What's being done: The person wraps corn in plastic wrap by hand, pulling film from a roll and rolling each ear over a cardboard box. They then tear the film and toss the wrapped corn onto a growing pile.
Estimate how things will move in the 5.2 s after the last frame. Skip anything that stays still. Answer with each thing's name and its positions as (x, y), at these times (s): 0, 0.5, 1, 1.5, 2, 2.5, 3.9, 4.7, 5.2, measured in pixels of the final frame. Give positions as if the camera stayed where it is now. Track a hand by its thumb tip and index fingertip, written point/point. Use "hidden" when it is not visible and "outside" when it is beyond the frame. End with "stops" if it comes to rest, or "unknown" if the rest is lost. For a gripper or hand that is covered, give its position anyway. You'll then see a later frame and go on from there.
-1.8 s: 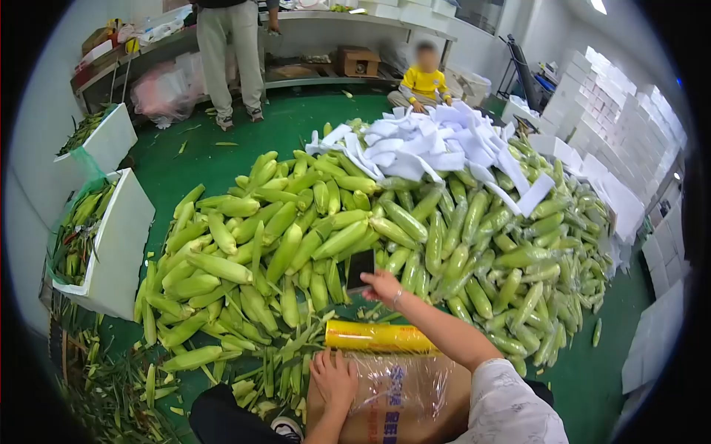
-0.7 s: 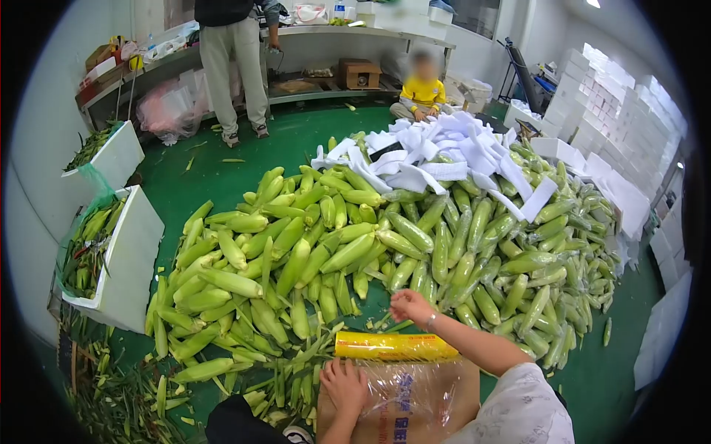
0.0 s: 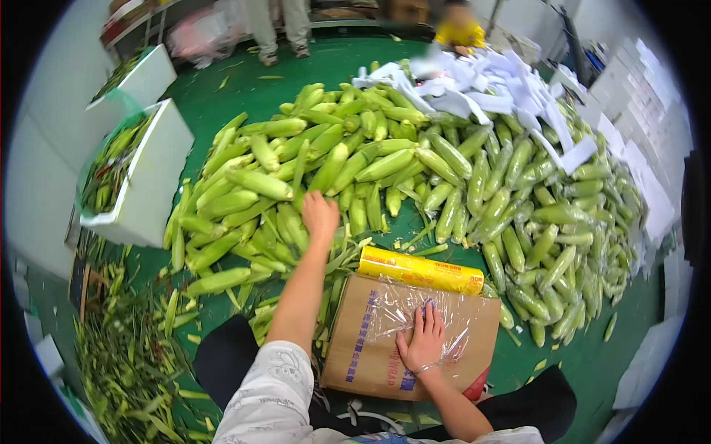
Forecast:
ear of corn in green husk: (329, 169) (348, 175) (461, 315) (434, 337) (421, 351) (442, 351) (500, 293) hidden hidden
ear of corn in green husk: hidden hidden hidden hidden hidden hidden hidden (357, 188) (454, 351)
left hand: (330, 201)/(319, 196) (353, 204)/(337, 188) (432, 328)/(448, 303) (417, 343)/(433, 319) (391, 327)/(387, 341) (433, 353)/(430, 330) (514, 295)/(501, 279) (362, 222)/(348, 199) (423, 355)/(444, 331)
right hand: (401, 334)/(422, 311) (406, 333)/(423, 310) (445, 373)/(456, 364) (437, 340)/(446, 332) (425, 363)/(435, 342) (449, 311)/(461, 300) (513, 301)/(491, 306) (460, 380)/(475, 358) (485, 358)/(491, 350)

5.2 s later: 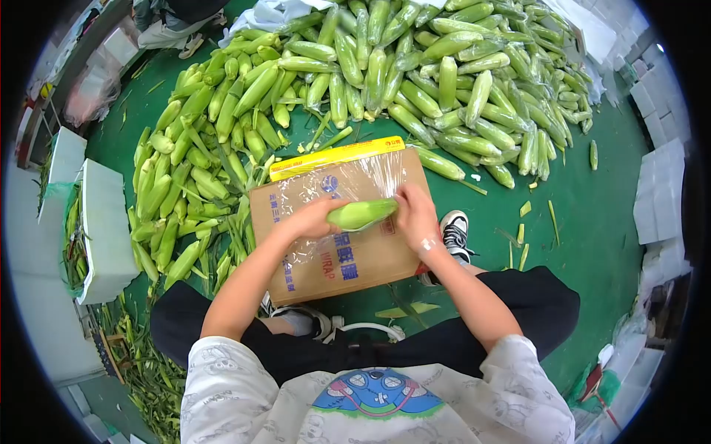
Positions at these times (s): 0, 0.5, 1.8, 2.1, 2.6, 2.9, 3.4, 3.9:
ear of corn in green husk: (362, 213) (329, 217) (328, 306) (342, 216) hidden hidden hidden hidden
ear of corn in green husk: hidden hidden hidden hidden (192, 156) (197, 157) (294, 141) (344, 208)
left hand: (337, 231)/(349, 199) (279, 232)/(275, 239) (337, 310)/(334, 307) (300, 168)/(304, 171) (198, 154)/(189, 164) (198, 153)/(207, 157) (288, 184)/(278, 160) (320, 226)/(324, 201)
right hand: (402, 208)/(399, 195) (348, 226)/(352, 201) (352, 268)/(346, 258) (377, 214)/(368, 231) (397, 18)/(409, 10) (394, 189)/(392, 178) (395, 243)/(395, 220) (363, 199)/(370, 191)

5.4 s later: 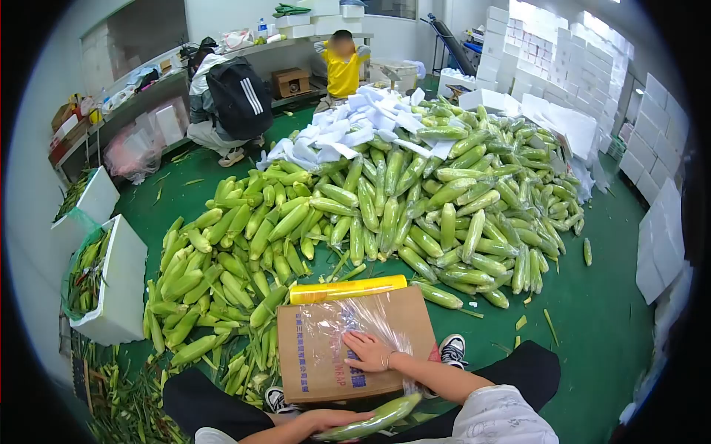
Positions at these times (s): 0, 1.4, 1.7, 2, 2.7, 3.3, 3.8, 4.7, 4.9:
ear of corn in green husk: (372, 420) (303, 375) (302, 370) (300, 366) (286, 387) (295, 389) (286, 391) (428, 131) (423, 132)
left hand: (371, 414)/(365, 432) (270, 343)/(275, 346) (289, 347)/(288, 346) (286, 362)/(308, 343) (250, 354)/(263, 340) (259, 347)/(261, 350) (249, 354)/(253, 352) (267, 338)/(269, 337) (259, 337)/(260, 336)
right hand: (348, 362)/(345, 336) (336, 393)/(329, 383) (317, 411)/(322, 394) (327, 403)/(326, 409) (317, 424)/(304, 412) (312, 422)/(315, 391) (307, 428)/(303, 410) (432, 135)/(434, 135) (388, 194)/(394, 186)

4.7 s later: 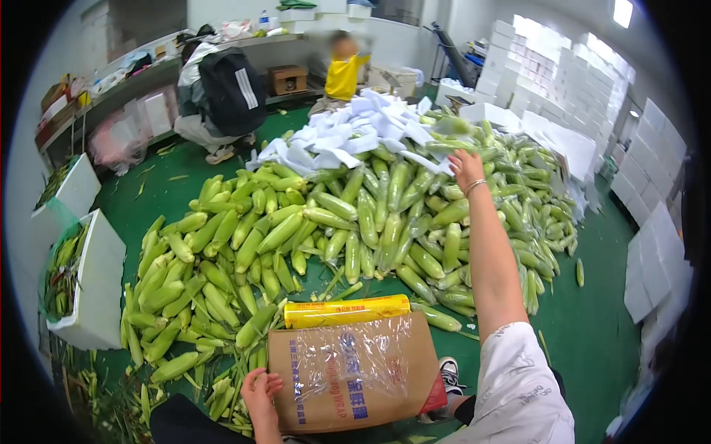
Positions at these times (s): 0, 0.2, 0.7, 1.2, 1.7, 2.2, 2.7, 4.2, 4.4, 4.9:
ear of corn in green husk: (257, 325) (257, 325) (255, 320) (238, 299) (378, 375) (354, 372) (354, 371) (355, 405) (372, 382) (364, 389)
left hand: (262, 373)/(263, 370) (251, 369)/(252, 367) (248, 326)/(237, 322) (253, 319)/(232, 310) (359, 390)/(366, 364) (300, 385)/(296, 393) (290, 401)/(285, 402) (352, 409)/(355, 385) (358, 392)/(354, 368) outside
right hand: (453, 152)/(454, 153) (400, 215)/(406, 205) (378, 394)/(379, 384) (399, 397)/(415, 382) (414, 375)/(415, 375) (368, 376)/(368, 354) (363, 384)/(366, 362) (363, 401)/(376, 380) (351, 362)/(347, 346) (351, 402)/(347, 375)

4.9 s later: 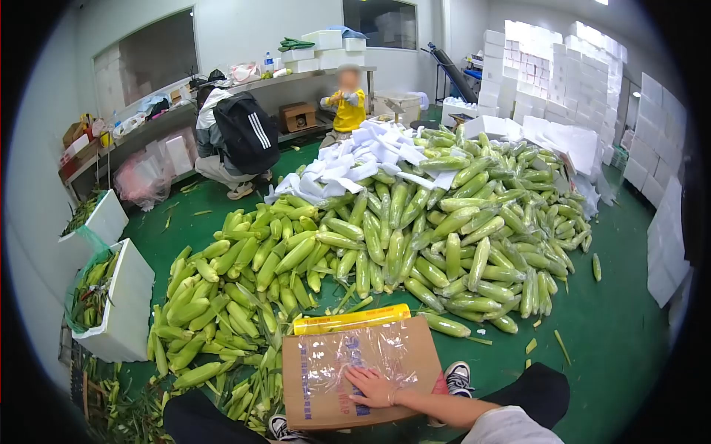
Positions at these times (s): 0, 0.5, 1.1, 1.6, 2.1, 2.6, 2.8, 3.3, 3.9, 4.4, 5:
ear of corn in green husk: (357, 377) (335, 374) (422, 167) hidden hidden hidden hidden hidden hidden hidden hidden
ear of corn in green husk: hidden hidden (237, 290) (247, 265) (379, 327) (398, 339) (396, 324) (337, 340) (349, 360) (362, 402) (373, 377)
left hand: outside (315, 339)/(324, 340) (235, 302)/(232, 305) (250, 280)/(256, 289) (311, 385)/(297, 376) (324, 389)/(300, 384) (321, 391)/(296, 389) (318, 390)/(303, 390) (346, 379)/(341, 351) (347, 416)/(355, 390) (358, 386)/(353, 360)
right hand: (353, 397)/(350, 373) (333, 403)/(337, 408) (431, 185)/(441, 179) (391, 351)/(389, 347) (395, 301)/(365, 314) (410, 321)/(390, 324) (388, 340)/(394, 316) (354, 358)/(347, 329) (360, 370)/(362, 350) (387, 387)/(390, 387) (350, 361)/(348, 356)

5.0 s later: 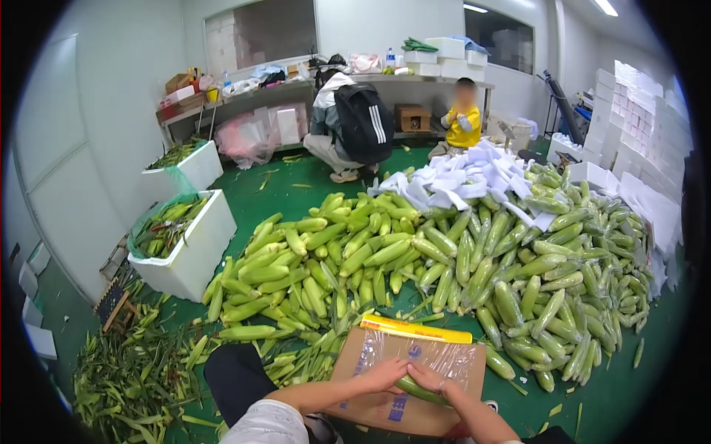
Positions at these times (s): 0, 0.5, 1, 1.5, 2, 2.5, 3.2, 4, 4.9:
ear of corn in green husk: (420, 388) (399, 408) (368, 433) (477, 343) hidden hidden hidden hidden hidden
ear of corn in green husk: hidden hidden hidden hidden (315, 291) (309, 301) (414, 312) (413, 372) (418, 400)
left hand: (403, 393)/(410, 367) outside (351, 390)/(353, 393) (478, 361)/(469, 346) (316, 294)/(304, 294) (318, 297)/(315, 305) (403, 336)/(405, 317) (355, 372)/(350, 374) (415, 407)/(408, 387)
right hand: (409, 368)/(406, 363) (388, 409)/(385, 393) outside (464, 376)/(469, 376) (499, 268)/(499, 266) (446, 389)/(448, 383) (440, 403)/(445, 390) (422, 385)/(432, 371) (407, 382)/(408, 369)

